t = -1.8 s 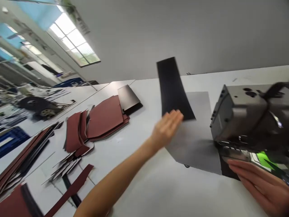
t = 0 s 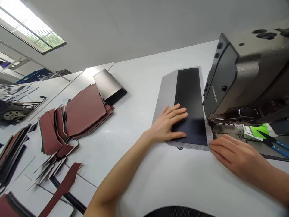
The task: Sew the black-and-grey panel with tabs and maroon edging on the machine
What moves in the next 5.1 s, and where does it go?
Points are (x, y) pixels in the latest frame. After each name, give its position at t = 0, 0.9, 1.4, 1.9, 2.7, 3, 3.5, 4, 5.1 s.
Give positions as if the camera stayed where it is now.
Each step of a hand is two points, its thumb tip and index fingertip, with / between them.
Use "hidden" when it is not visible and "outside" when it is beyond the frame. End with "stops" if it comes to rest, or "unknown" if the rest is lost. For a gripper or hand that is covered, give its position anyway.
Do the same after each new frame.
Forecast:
black rectangular panel: (189, 105) (189, 104) (189, 103) (190, 103) (189, 103) (189, 102) (190, 91) (190, 89) (165, 149)
grey panel with maroon edging: (181, 108) (180, 107) (180, 106) (181, 105) (180, 105) (180, 105) (181, 95) (181, 93) (164, 165)
left hand: (187, 137)/(190, 117) (201, 144)/(200, 141) (197, 142)/(206, 143) (194, 144)/(206, 143) (196, 142)/(208, 141) (193, 140)/(208, 143) (196, 126)/(207, 129) (198, 122)/(207, 125) (205, 152)/(211, 142)
right hand: (216, 151)/(210, 153) (216, 145)/(215, 150) (212, 140)/(216, 145) (223, 150)/(210, 147) (226, 148)/(214, 145) (227, 148)/(212, 145) (225, 133)/(210, 129) (225, 133)/(214, 129) (234, 160)/(225, 154)

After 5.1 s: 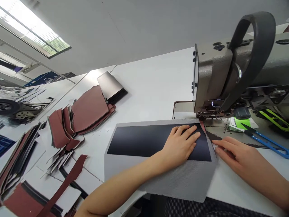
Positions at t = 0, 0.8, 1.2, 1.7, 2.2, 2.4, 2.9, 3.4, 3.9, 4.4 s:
black rectangular panel: (159, 141) (156, 141) (159, 142) (172, 141) (161, 146) (157, 144) (157, 139) (156, 139) (157, 139) (157, 122)
grey panel with maroon edging: (159, 156) (157, 157) (159, 157) (170, 157) (161, 161) (157, 159) (158, 154) (157, 154) (158, 153) (159, 134)
left hand: (194, 143)/(199, 135) (200, 149)/(201, 138) (196, 149)/(208, 139) (195, 148)/(203, 141) (199, 151)/(199, 140) (198, 152)/(200, 139) (196, 150)/(200, 140) (196, 151)/(200, 140) (196, 149)/(200, 138) (195, 130)/(198, 121)
right hand: (217, 148)/(211, 144) (213, 155)/(207, 148) (215, 149)/(208, 145) unknown

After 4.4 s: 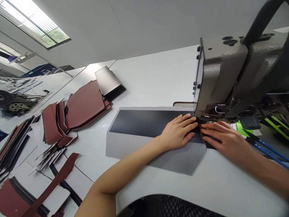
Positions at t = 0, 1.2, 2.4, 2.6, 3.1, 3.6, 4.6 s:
left hand: (194, 134)/(197, 125) (190, 134)/(203, 132) (196, 142)/(205, 136) (205, 154)/(201, 143) (199, 142)/(198, 145) (198, 140)/(200, 142) (192, 145)/(198, 146)
right hand: (206, 138)/(199, 134) (213, 146)/(202, 139) (214, 144)/(203, 143) (210, 142)/(200, 140) (206, 141)/(201, 142) (204, 135)/(204, 137) (213, 144)/(203, 139)

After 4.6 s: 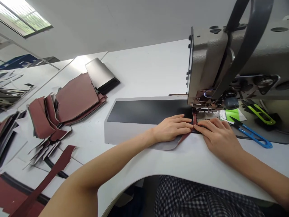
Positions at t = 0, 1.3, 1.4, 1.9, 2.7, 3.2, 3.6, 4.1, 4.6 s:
black rectangular panel: (150, 112) (151, 104) (150, 106) (143, 132) (144, 130) (144, 130) (147, 116) (149, 107) (147, 118)
grey panel with maroon edging: (149, 122) (151, 113) (151, 115) (149, 142) (151, 141) (151, 141) (152, 125) (154, 116) (154, 127)
left hand: (185, 132)/(190, 133) (184, 116)/(191, 117) (184, 117)/(192, 118) (188, 121)/(195, 118) (192, 129)/(200, 128) (188, 135)/(198, 128) (187, 126)/(194, 122) (183, 112)/(191, 112) (183, 113)/(191, 114)
right hand: (204, 130)/(194, 126) (203, 121)/(195, 118) (204, 120)/(196, 117) (204, 124)/(197, 124) (209, 125)/(200, 126) (207, 132)/(198, 134) (206, 126)/(195, 125) (203, 120)/(195, 117) (205, 119)/(196, 118)

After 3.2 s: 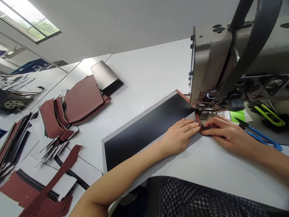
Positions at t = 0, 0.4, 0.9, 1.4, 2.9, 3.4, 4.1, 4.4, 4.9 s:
black rectangular panel: (147, 131) (150, 116) (152, 108) (150, 119) (151, 169) (156, 150) (158, 143) stops
grey panel with maroon edging: (154, 142) (155, 126) (156, 117) (157, 128) (165, 171) (170, 152) (170, 146) stops
green thread snips: (268, 115) (268, 115) (268, 115) (268, 115) (268, 115) (268, 115) (273, 115) (276, 114) outside
left hand: (191, 136)/(201, 129) (190, 126)/(197, 123) (186, 113)/(195, 112) (186, 113)/(195, 114) (152, 170)/(157, 157) (194, 140)/(196, 127) unknown
right hand: (211, 133)/(201, 135) (210, 127)/(199, 126) (207, 120)/(198, 117) (209, 120)/(199, 119) (225, 163)/(212, 157) (234, 136)/(222, 131) unknown

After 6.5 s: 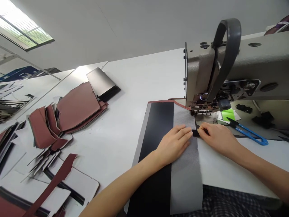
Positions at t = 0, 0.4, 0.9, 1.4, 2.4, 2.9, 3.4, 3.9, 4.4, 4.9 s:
black rectangular panel: (156, 148) (156, 148) (156, 146) (157, 141) (158, 137) (158, 135) stops
grey panel with maroon edging: (169, 150) (169, 150) (169, 148) (170, 142) (170, 139) stops
small black tab: (198, 133) (197, 133) (195, 131) (197, 121) (193, 115) (193, 115) stops
left hand: (190, 142)/(193, 134) (191, 145)/(194, 138) (190, 143)/(194, 137) (190, 130)/(193, 125) (190, 124)/(192, 119) (189, 121)/(191, 118) (188, 120)/(191, 118) (185, 123)/(189, 122) (198, 130)/(203, 131) (187, 120)/(188, 123)
right hand: (200, 128)/(205, 135) (199, 130)/(204, 135) (203, 138)/(193, 136) (207, 121)/(203, 119) (201, 122)/(194, 119) (201, 121)/(194, 115) (231, 112)/(232, 113) (232, 113)/(234, 115) (237, 109)/(237, 113) (217, 131)/(212, 124)

